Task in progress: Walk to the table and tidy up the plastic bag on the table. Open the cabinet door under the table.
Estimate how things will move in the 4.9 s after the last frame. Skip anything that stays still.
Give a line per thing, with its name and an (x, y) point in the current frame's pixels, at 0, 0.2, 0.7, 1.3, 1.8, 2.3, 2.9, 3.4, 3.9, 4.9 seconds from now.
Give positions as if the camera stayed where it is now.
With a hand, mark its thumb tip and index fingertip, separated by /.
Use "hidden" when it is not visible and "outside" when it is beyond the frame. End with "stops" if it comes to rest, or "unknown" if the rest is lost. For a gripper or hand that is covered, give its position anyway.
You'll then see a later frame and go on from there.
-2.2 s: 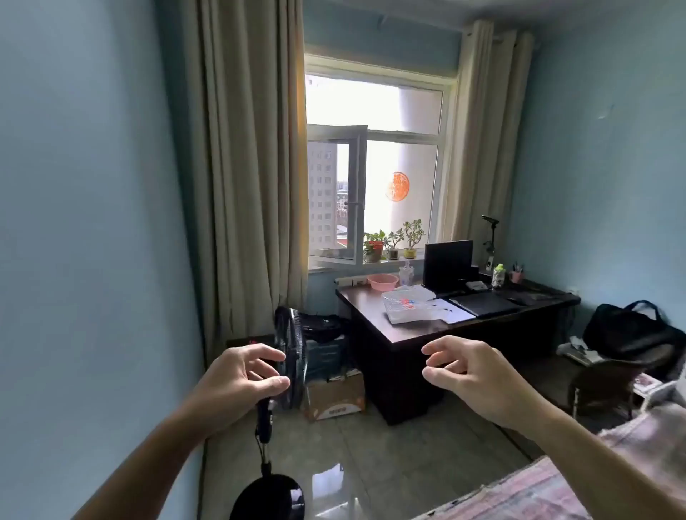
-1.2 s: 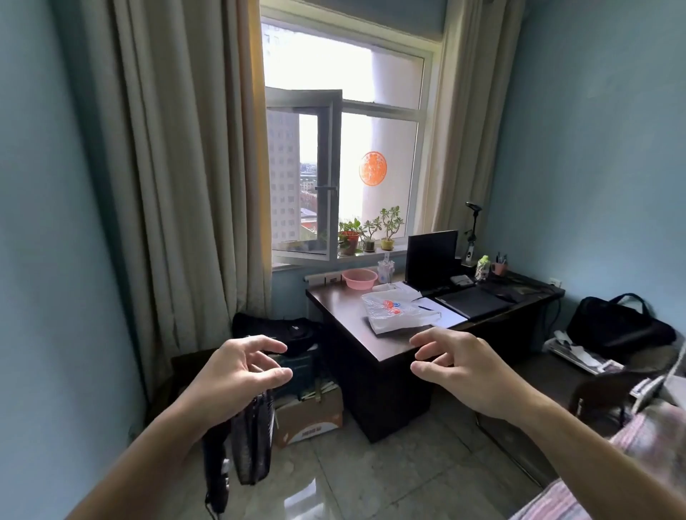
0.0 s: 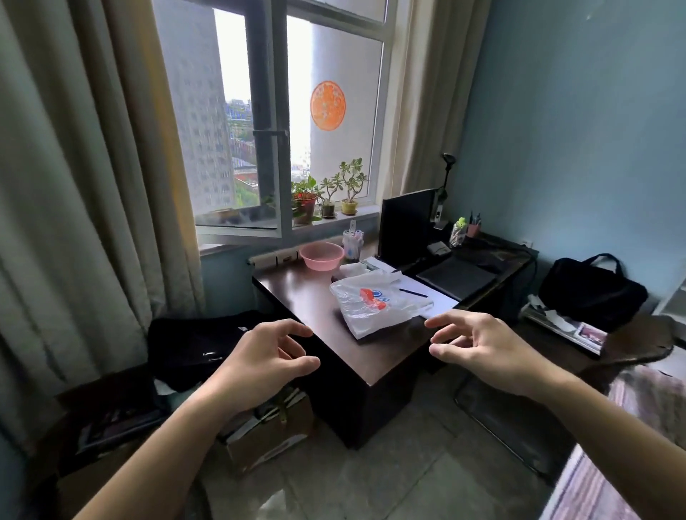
dark wooden cabinet door: (386, 411) (386, 411) (386, 411) (386, 411) (386, 411) (386, 411) (386, 411) (386, 411) (380, 402) (396, 426)
left hand: (321, 361)/(318, 335) (350, 307)/(343, 291) (404, 273)/(395, 262) (392, 230)/(388, 220) (417, 247)/(406, 238) (421, 299)/(409, 292) (450, 364)/(440, 358) (446, 393)/(427, 385) (425, 394)/(407, 388) (457, 401)/(439, 395)
right hand: (430, 351)/(423, 326) (439, 303)/(432, 287) (445, 257)/(438, 247) (425, 215)/(419, 209) (436, 239)/(428, 233) (439, 284)/(429, 277) (459, 346)/(450, 338) (454, 376)/(445, 369) (429, 376)/(422, 363) (465, 408)/(463, 406)

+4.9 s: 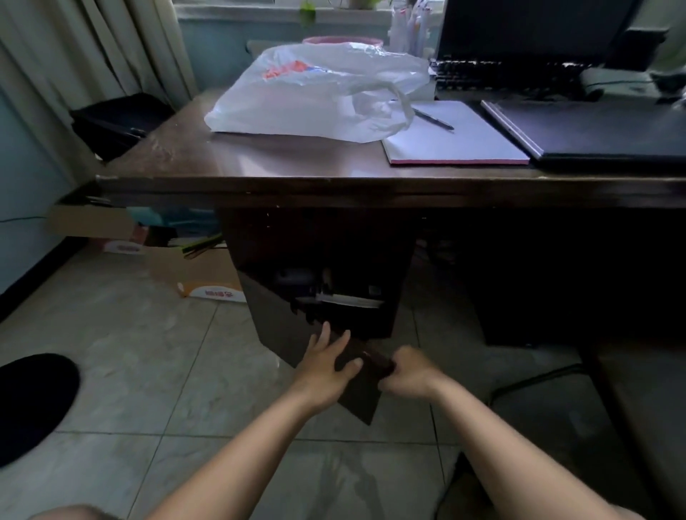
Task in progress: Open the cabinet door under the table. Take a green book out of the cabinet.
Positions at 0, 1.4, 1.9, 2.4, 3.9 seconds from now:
dark wooden cabinet door: (311, 345) (212, 379) (233, 336) stops
left hand: (362, 358)/(349, 329) (241, 410)/(245, 400) (328, 333)/(329, 330) (330, 324)/(333, 314) (343, 313)/(340, 306)
right hand: (381, 385)/(386, 381) (356, 379)/(361, 357) (367, 348)/(369, 338) (358, 334)/(365, 327) (368, 326)/(370, 316)

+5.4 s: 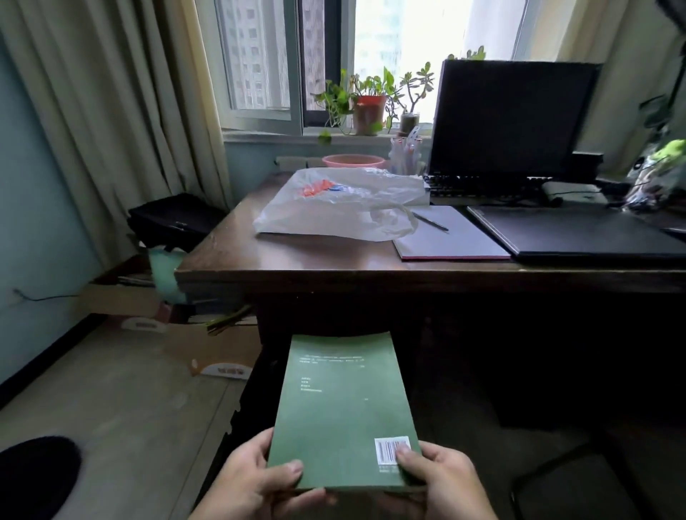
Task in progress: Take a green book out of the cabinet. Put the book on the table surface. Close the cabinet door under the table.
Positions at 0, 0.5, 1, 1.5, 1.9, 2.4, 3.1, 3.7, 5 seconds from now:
dark wooden cabinet door: (249, 413) (249, 413) (249, 413) (249, 413) (249, 413) (249, 413) (249, 413) (235, 461) (328, 412)
green book: (344, 407) (341, 312) (334, 258) (339, 240) stops
left hand: (308, 473)/(321, 433) (299, 363)/(319, 337) (300, 279)/(315, 272) (305, 262)/(300, 250) (310, 262)/(294, 242) (309, 258)/(308, 258) (288, 289)/(280, 279) (243, 433)/(234, 431) (385, 393)/(371, 398)
right hand: (390, 463)/(376, 464) (392, 345)/(375, 348) (369, 275)/(361, 282) (370, 264)/(368, 269) (370, 259)/(378, 242) (368, 262)/(384, 243) (368, 277)/(376, 281) (353, 378)/(362, 376) (411, 432)/(407, 407)

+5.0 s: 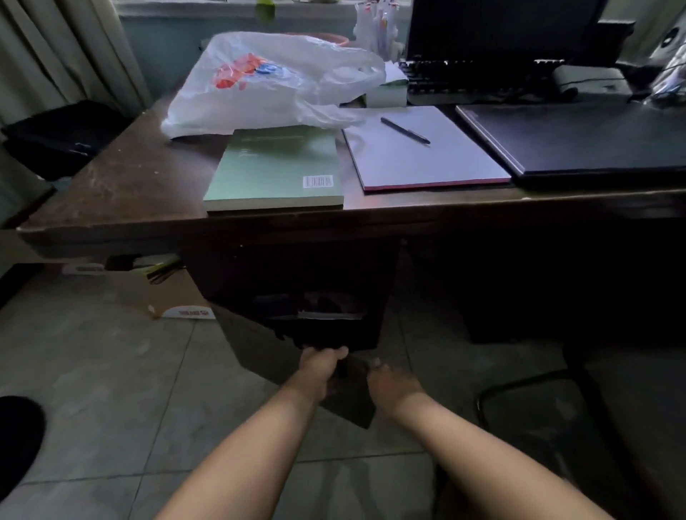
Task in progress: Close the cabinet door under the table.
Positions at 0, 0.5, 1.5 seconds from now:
dark wooden cabinet door: (295, 359) (297, 338) (300, 330)
left hand: (351, 350)/(337, 351) (351, 305)/(340, 315) (351, 314)/(342, 304)
right hand: (380, 389)/(376, 359) (390, 324)/(385, 310) (378, 301)/(383, 296)

